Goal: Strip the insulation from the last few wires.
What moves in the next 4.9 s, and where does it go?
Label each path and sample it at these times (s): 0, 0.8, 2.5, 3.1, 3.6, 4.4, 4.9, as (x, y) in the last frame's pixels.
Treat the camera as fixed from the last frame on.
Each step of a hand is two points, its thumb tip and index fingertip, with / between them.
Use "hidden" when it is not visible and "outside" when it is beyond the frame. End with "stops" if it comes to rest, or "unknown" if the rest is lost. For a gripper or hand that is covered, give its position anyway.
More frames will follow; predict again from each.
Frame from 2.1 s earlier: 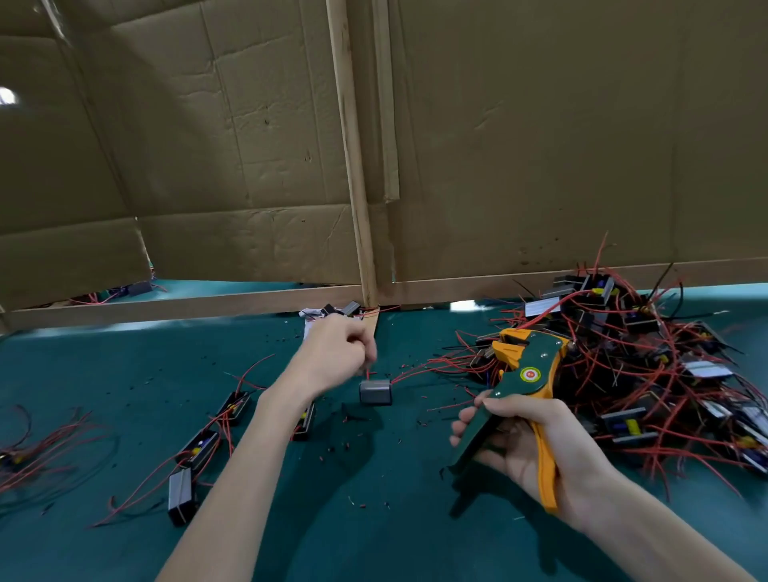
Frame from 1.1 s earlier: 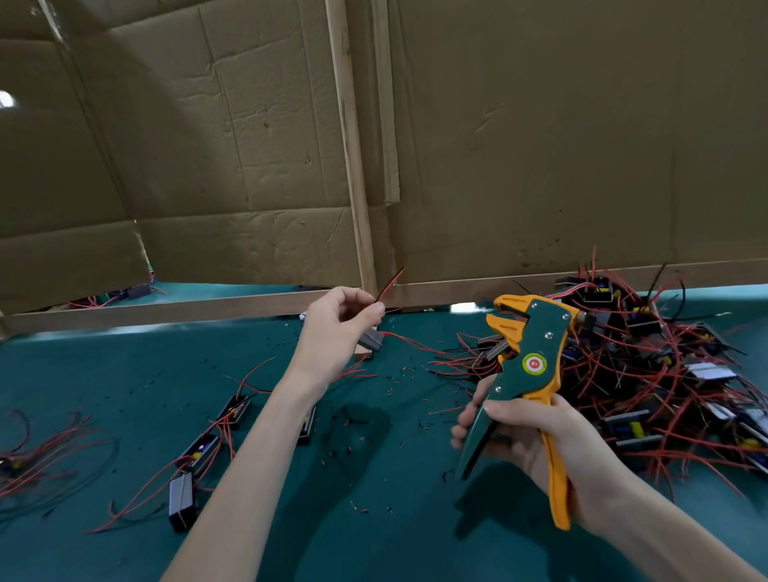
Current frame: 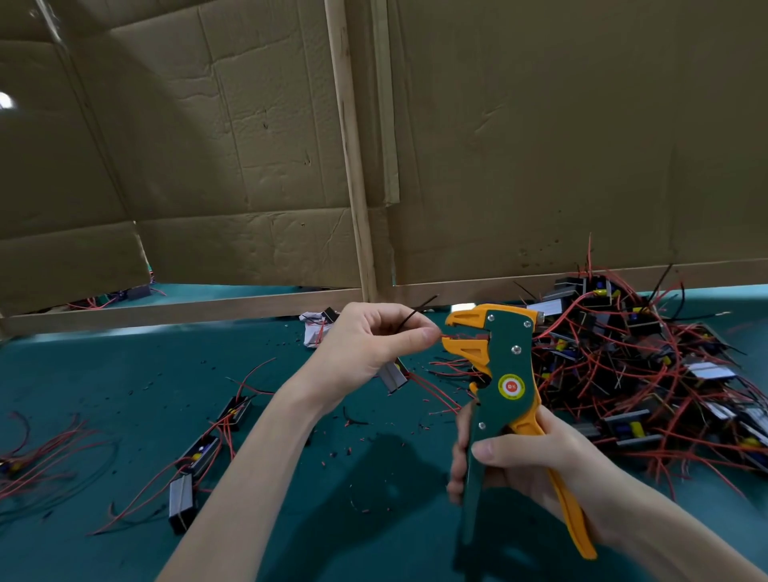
small black module with red wires: (394, 374) (395, 359) (617, 291) stops
small black module with red wires: (307, 426) (307, 426) hidden (335, 445) (359, 428) (382, 338) (399, 356)
left hand: (441, 335)/(442, 340) (427, 315)/(430, 321) (427, 327)/(450, 322) (320, 445)/(352, 408) (375, 415)/(356, 410) (392, 306)/(409, 319) (402, 333)/(421, 338)
right hand: (461, 461)/(451, 445) (467, 447)/(454, 432) (468, 440)/(450, 435) (470, 437)/(452, 429) (473, 434)/(453, 425) (464, 454)/(446, 436) (468, 447)/(450, 429)

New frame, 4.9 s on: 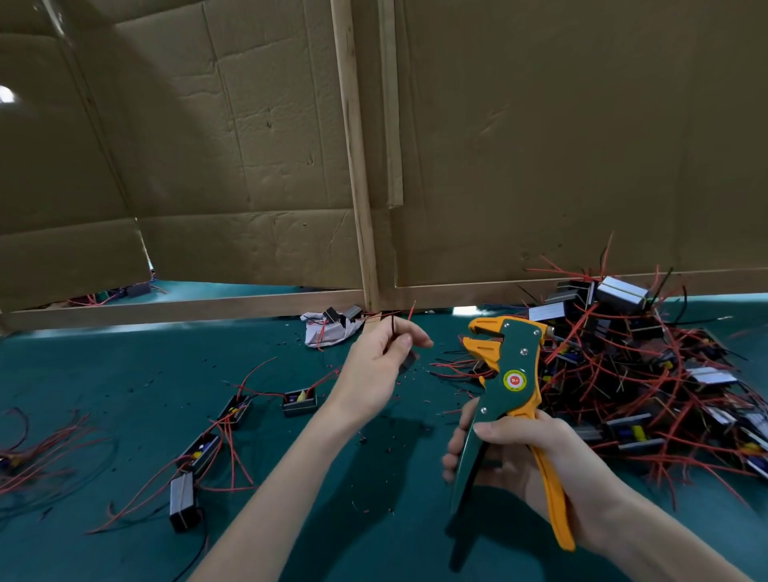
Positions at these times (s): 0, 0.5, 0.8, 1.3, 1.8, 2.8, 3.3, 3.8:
green and yellow wire stripper: (511, 391) (513, 392) (514, 398) (525, 384) (519, 389) (522, 396) (495, 404) hidden
small black module with red wires: (402, 358) (406, 365) (408, 370) (412, 379) (402, 347) (401, 345) (502, 320) (616, 291)
left hand: (405, 334)/(424, 340) (426, 328)/(432, 334) (440, 338)/(442, 346) (419, 335)/(441, 348) (437, 337)/(444, 334) (438, 339)/(453, 340) (428, 248)/(434, 248) (598, 299)/(638, 265)
right hand: (471, 449)/(453, 431) (477, 454)/(457, 437) (480, 464)/(464, 452) (477, 429)/(479, 439) (480, 443)/(463, 432) (469, 447)/(478, 449) (457, 463)/(445, 454) unknown

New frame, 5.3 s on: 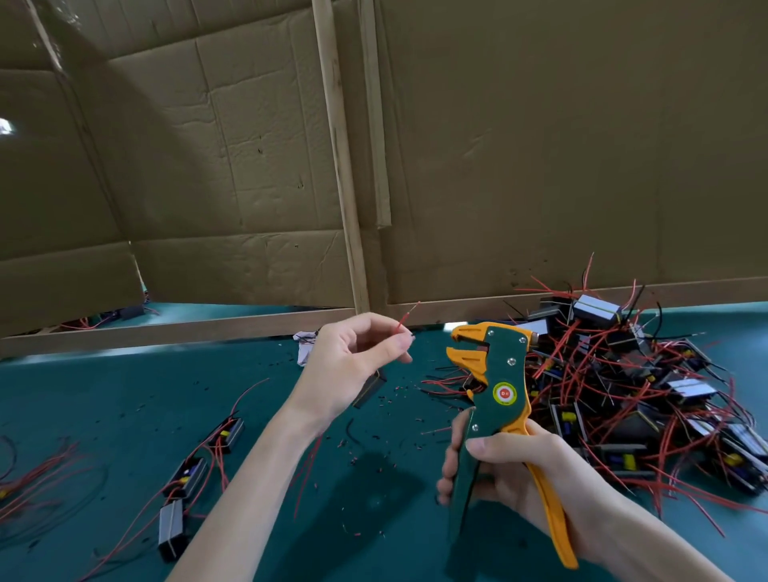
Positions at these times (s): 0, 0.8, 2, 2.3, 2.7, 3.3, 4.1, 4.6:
green and yellow wire stripper: (502, 404) (511, 408) (505, 420) (481, 426) (485, 427) (484, 426) (497, 418) (492, 419)
small black module with red wires: (368, 386) (375, 399) (366, 401) (364, 402) (533, 258) (590, 286) stops
small black module with red wires: (226, 433) (226, 433) (226, 433) (226, 433) (226, 433) (290, 418) (355, 402) (378, 402)
small black module with red wires: (172, 529) (172, 529) (172, 529) (172, 529) (172, 529) (240, 503) (306, 477) hidden
left hand: (408, 336)/(413, 338) (416, 341)/(422, 348) (422, 359)/(438, 369) (395, 360)/(404, 373) (514, 260)/(531, 246) (276, 400)/(229, 374) (371, 416)/(368, 396) (389, 399)/(372, 389)
right hand: (459, 464)/(444, 448) (439, 433)/(479, 482) (437, 479)/(470, 488) (432, 491)/(419, 474) (444, 478)/(428, 465) (445, 477)/(432, 464) (455, 457)/(440, 455) (450, 464)/(438, 453)

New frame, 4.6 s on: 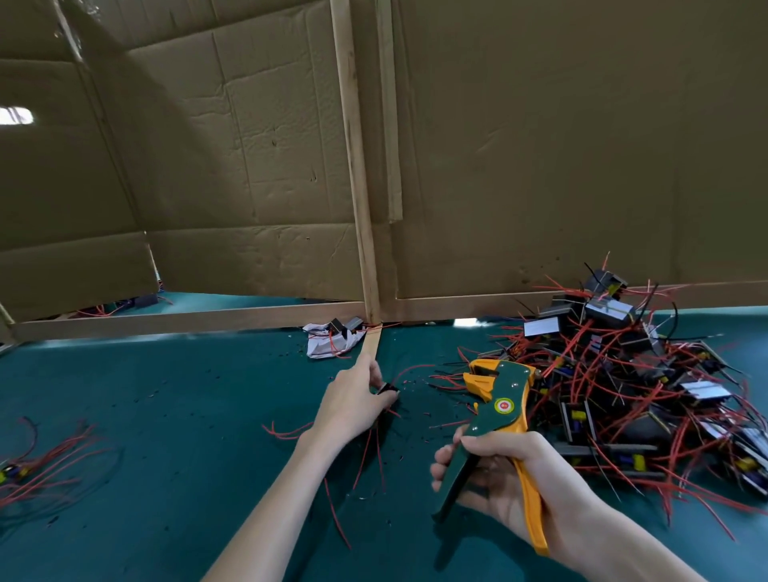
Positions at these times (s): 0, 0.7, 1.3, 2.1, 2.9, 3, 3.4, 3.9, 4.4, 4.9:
green and yellow wire stripper: (500, 415) (513, 405) (509, 404) (533, 391) (513, 402) (512, 404) (519, 409) (486, 421) (498, 415) (496, 416)
small black module with red wires: (386, 395) (405, 378) (385, 386) (407, 385) (402, 392) (401, 393) (398, 398) (447, 278) hidden hidden
small black module with red wires: (200, 461) (200, 461) (200, 461) (200, 461) (200, 461) (200, 461) (200, 461) (200, 461) (200, 461) (349, 417)
left hand: (397, 392)/(380, 383) (406, 331)/(420, 327) (442, 340)/(444, 344) (422, 331)/(439, 353) (446, 325)/(456, 355) (448, 329)/(458, 358) (447, 336)/(454, 362) (438, 239)/(452, 245) (560, 347)/(621, 329) (368, 417)/(374, 406)
right hand: (457, 458)/(446, 447) (462, 455)/(454, 432) (464, 464)/(452, 446) (483, 426)/(471, 419) (466, 450)/(453, 442) (465, 455)/(455, 447) (465, 448)/(476, 464) (448, 483)/(436, 476) (460, 469)/(442, 459) (459, 464)/(442, 456)

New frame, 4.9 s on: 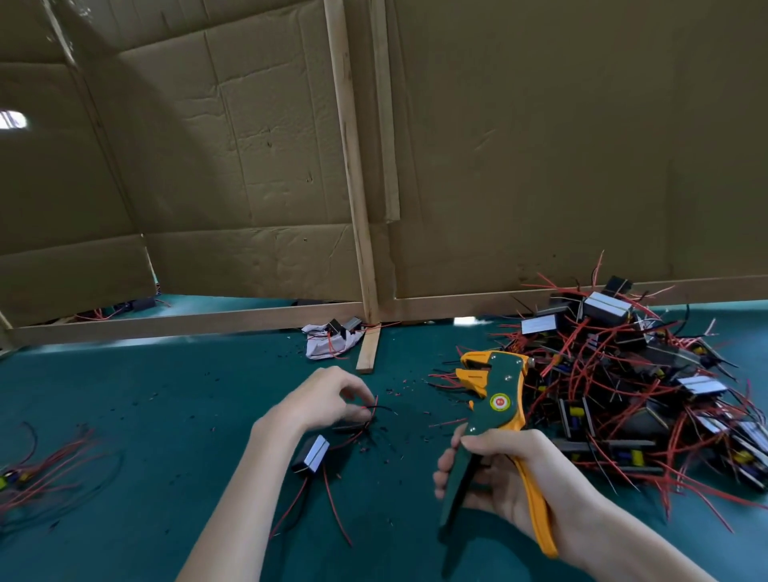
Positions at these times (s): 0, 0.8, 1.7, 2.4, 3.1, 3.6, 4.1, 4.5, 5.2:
green and yellow wire stripper: (497, 413) (494, 413) (518, 396) (503, 406) (516, 402) (497, 412) (520, 423) (497, 409) (504, 407)
small black module with red wires: (350, 416) (374, 389) (385, 395) hidden hidden hidden (623, 281) (606, 288) (606, 288)
small black module with red wires: (312, 454) (312, 454) (312, 454) (312, 454) (312, 454) (312, 454) (312, 454) (300, 457) (341, 397)
left hand: (369, 416)/(375, 406) (428, 351)/(432, 356) (404, 346)/(422, 362) (425, 342)/(444, 354) (421, 352)/(446, 370) (434, 265)/(445, 252) (573, 342)/(665, 301) (284, 454)/(327, 446) (352, 393)/(343, 382)
right hand: (460, 461)/(444, 454) (453, 474)/(440, 458) (472, 439)/(459, 436) (459, 457)/(452, 447) (458, 443)/(493, 473) (458, 459)/(448, 457) outside/(573, 3) (455, 464)/(444, 459) (462, 452)/(449, 442)

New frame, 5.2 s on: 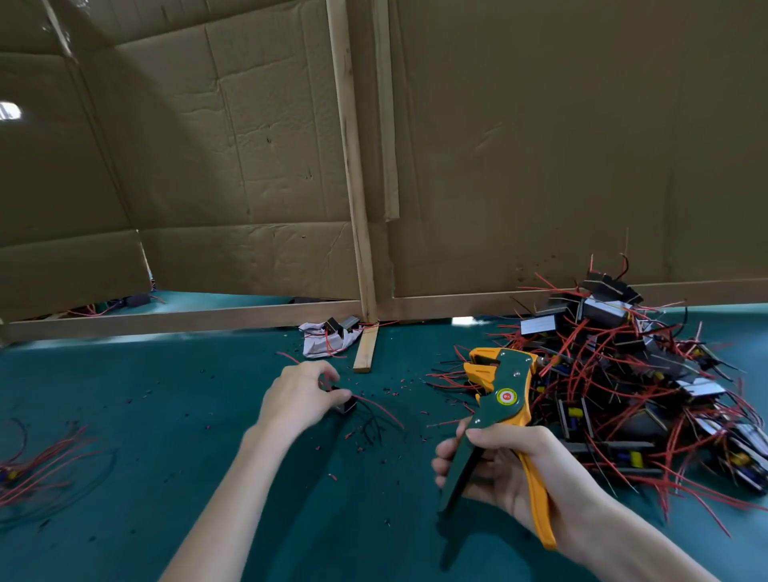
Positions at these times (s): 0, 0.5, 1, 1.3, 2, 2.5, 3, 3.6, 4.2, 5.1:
green and yellow wire stripper: (503, 408) (504, 408) (501, 404) (495, 412) (503, 414) (506, 411) (524, 400) (505, 406) (501, 409) (486, 417)
small black module with red wires: (338, 396) (354, 398) (378, 401) (391, 399) (405, 403) (388, 388) (402, 405) (388, 383) (390, 392) (372, 395)
left hand: (348, 392)/(340, 381) (356, 409)/(383, 400) (398, 362)/(406, 360) (427, 357)/(425, 354) (424, 353)/(423, 354) (430, 353)/(428, 353) (432, 353)/(432, 362) (427, 346)/(442, 355) (429, 354)/(447, 367) (397, 354)/(411, 373)
right hand: (460, 453)/(447, 443) (464, 443)/(448, 439) (454, 456)/(445, 445) (449, 467)/(438, 460) (451, 467)/(457, 469) (460, 466)/(461, 469) (449, 422)/(481, 478) (464, 459)/(456, 455) (470, 474)/(452, 463) (447, 478)/(439, 471)

